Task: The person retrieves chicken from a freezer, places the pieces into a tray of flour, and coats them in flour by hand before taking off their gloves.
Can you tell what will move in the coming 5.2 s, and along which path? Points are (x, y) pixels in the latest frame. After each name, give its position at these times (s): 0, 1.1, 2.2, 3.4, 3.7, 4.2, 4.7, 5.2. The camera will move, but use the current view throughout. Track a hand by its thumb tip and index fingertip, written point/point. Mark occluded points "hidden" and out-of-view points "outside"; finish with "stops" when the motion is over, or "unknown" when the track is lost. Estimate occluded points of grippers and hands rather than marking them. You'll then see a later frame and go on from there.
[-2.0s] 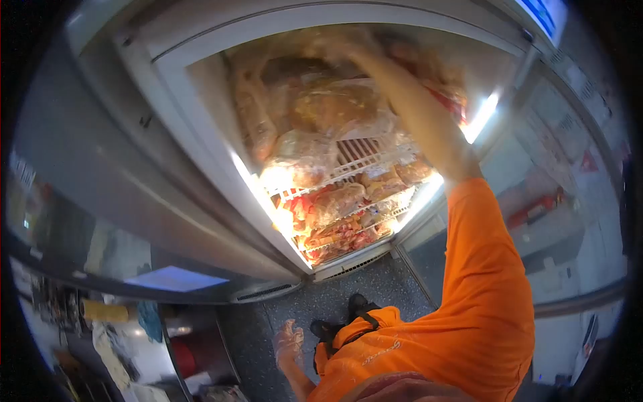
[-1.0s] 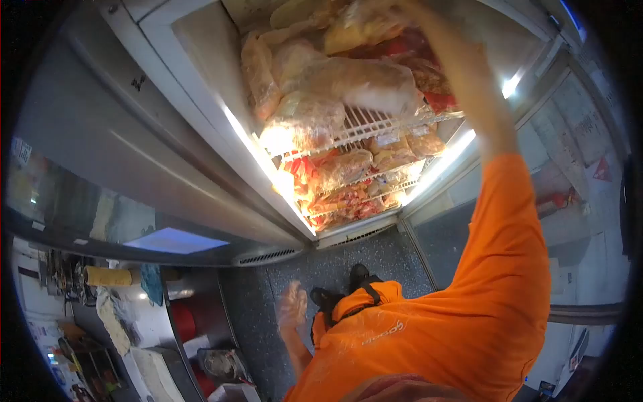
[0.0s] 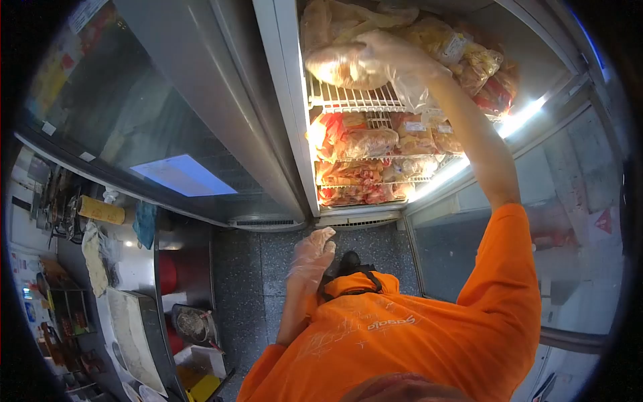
clear bag of pink meat: (347, 66) (448, 74) (513, 133) (528, 150) (517, 152) (441, 181) (443, 166) (444, 154)
long bag of orange-pink meat: (315, 28) (315, 28) (338, 28) (325, 39) (322, 54) (317, 65) (323, 62) (329, 60)
left hand: (332, 245)/(333, 233) (299, 240)/(298, 229) (368, 35)/(355, 1) (348, 33)/(340, 4) (347, 34)/(340, 6) (356, 35)/(349, 8) unknown
right hand: (354, 60)/(346, 45) (474, 85)/(452, 77) (512, 155)/(527, 133) (513, 165)/(505, 157) (513, 169)/(505, 165) (443, 184)/(448, 174) unknown

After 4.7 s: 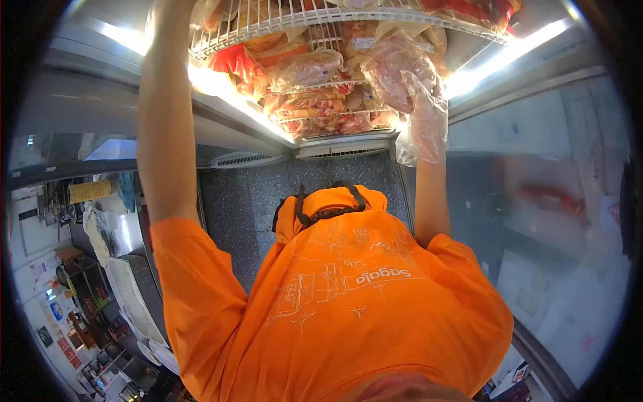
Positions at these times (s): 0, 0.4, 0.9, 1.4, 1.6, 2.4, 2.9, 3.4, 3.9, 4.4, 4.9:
bag of yellow marinated chicken: outside outside outside outside outside outside outside outside outside (454, 93) (375, 134)
clear bag of pink meat: (399, 98) (401, 83) (399, 90) (322, 42) (335, 39) stops
red and clear food bag: (237, 68) (237, 68) (237, 68) (238, 75) (232, 83) (276, 117) (270, 77) (242, 71) (248, 67) stops

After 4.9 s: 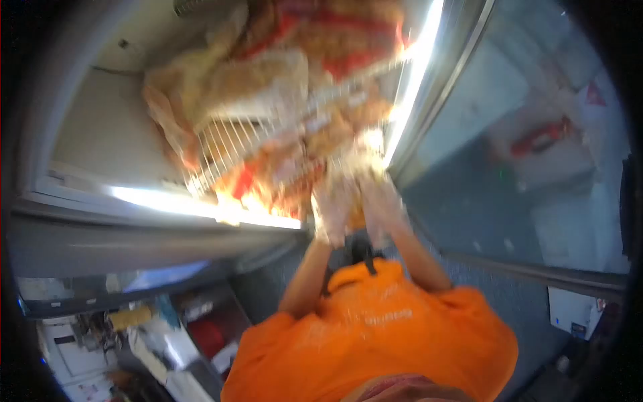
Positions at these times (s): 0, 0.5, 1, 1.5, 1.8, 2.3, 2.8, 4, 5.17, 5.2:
bag of yellow marinated chicken: (355, 196) (309, 226) (305, 290) (343, 299) (356, 309) (307, 354) outside outside outside outside
left hand: (342, 185)/(341, 179) (292, 223)/(289, 219) (298, 290)/(297, 284) (342, 306)/(339, 308) (352, 312)/(354, 313) (307, 367)/(310, 365) outside outside outside outside
right hand: (359, 186)/(362, 178) (320, 241)/(321, 217) (302, 284)/(296, 279) (364, 226)/(367, 223) (364, 230)/(365, 227) (312, 369)/(311, 367) outside outside outside outside

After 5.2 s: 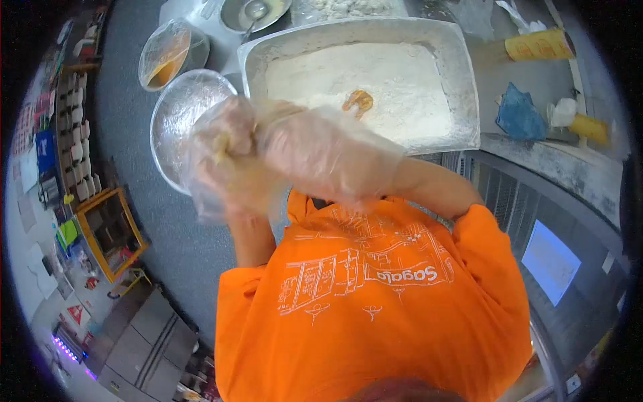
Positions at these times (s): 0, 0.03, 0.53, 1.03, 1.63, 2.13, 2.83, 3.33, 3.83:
bag of yellow marinated chicken: (266, 141) (267, 137) (260, 162) (285, 150) (292, 148) (320, 129) (309, 137) (297, 159) (284, 150)
marinated chicken wing: hidden hidden hidden hidden (293, 142) (407, 107) (378, 117) stops
left hand: (223, 143)/(223, 126) (222, 146)/(221, 128) (231, 159)/(218, 146) (254, 152)/(250, 151) (263, 148)/(254, 144) (287, 140)/(275, 136) (279, 147)/(260, 145) (283, 158)/(270, 165) (248, 162)/(250, 179)
right hand: (293, 172)/(282, 163) (290, 174)/(280, 165) (297, 170)/(294, 163) (322, 152)/(322, 141) (332, 162)/(325, 151) (421, 79)/(409, 87) (422, 87)/(405, 80) (297, 169)/(297, 157) (312, 162)/(302, 152)

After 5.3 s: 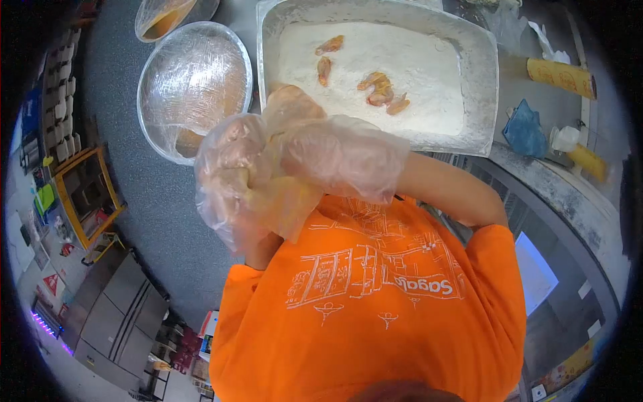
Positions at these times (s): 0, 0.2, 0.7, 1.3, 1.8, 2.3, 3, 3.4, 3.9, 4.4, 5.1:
bag of yellow marinated chicken: (286, 141) (290, 133) (288, 134) (374, 199) (483, 289) (459, 360) (490, 370) hidden hidden hidden hidden
glass freezer door: hidden hidden hidden (405, 374) (405, 374) (405, 374) (405, 374) (401, 368) (419, 355) (465, 351) hidden
marinated chicken wing: (375, 83) (375, 83) (375, 83) (375, 83) (375, 83) (375, 83) (375, 83) (375, 83) (375, 83) (375, 83) (361, 74)
marinated chicken wing: (325, 57) (325, 57) (325, 57) (325, 57) (325, 57) (325, 57) (325, 57) (325, 57) (325, 57) (325, 57) (336, 46)
marinated chicken wing: hidden hidden (350, 83) hidden hidden hidden hidden hidden hidden (358, 155) hidden
left hand: (262, 187)/(242, 181) (267, 174)/(244, 167) (260, 152)/(229, 139) (412, 115)/(388, 60) (485, 356)/(504, 355) (461, 374)/(470, 378) (450, 331)/(452, 325) (442, 287)/(442, 278) (406, 250)/(403, 243) (362, 244)/(366, 223) (359, 56)/(343, 55)
right hand: (308, 172)/(304, 164) (300, 157)/(297, 152) (377, 83)/(357, 81) (406, 149)/(375, 125) (472, 310)/(477, 297) (460, 368)/(460, 365) (443, 356)/(448, 358) (372, 367)/(370, 366) (394, 302)/(392, 300) (449, 233)/(449, 228) (368, 53)/(361, 65)

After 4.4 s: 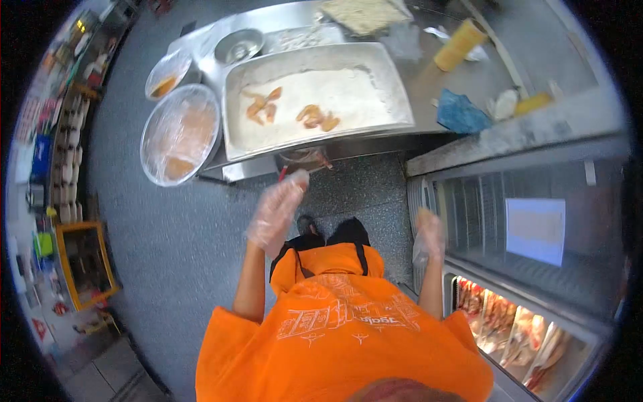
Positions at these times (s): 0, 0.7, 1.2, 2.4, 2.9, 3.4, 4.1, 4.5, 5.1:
marinated chicken wing: (256, 106) (275, 92) hidden hidden hidden hidden hidden hidden hidden
left hand: (298, 189)/(303, 180) (290, 92)/(280, 97) (297, 109)/(293, 114) (290, 109)/(295, 115) (295, 104)/(298, 111) (299, 107)/(294, 115) (290, 112)/(281, 111) (279, 120)/(272, 118) (271, 118)/(265, 121)
right hand: (420, 217)/(420, 216) (297, 91)/(296, 103) (297, 111)/(302, 109) (304, 114)/(302, 111) (299, 111)/(301, 106) (308, 109)/(312, 100) (321, 99)/(325, 92) (345, 100)/(345, 92) (343, 93)/(343, 87)

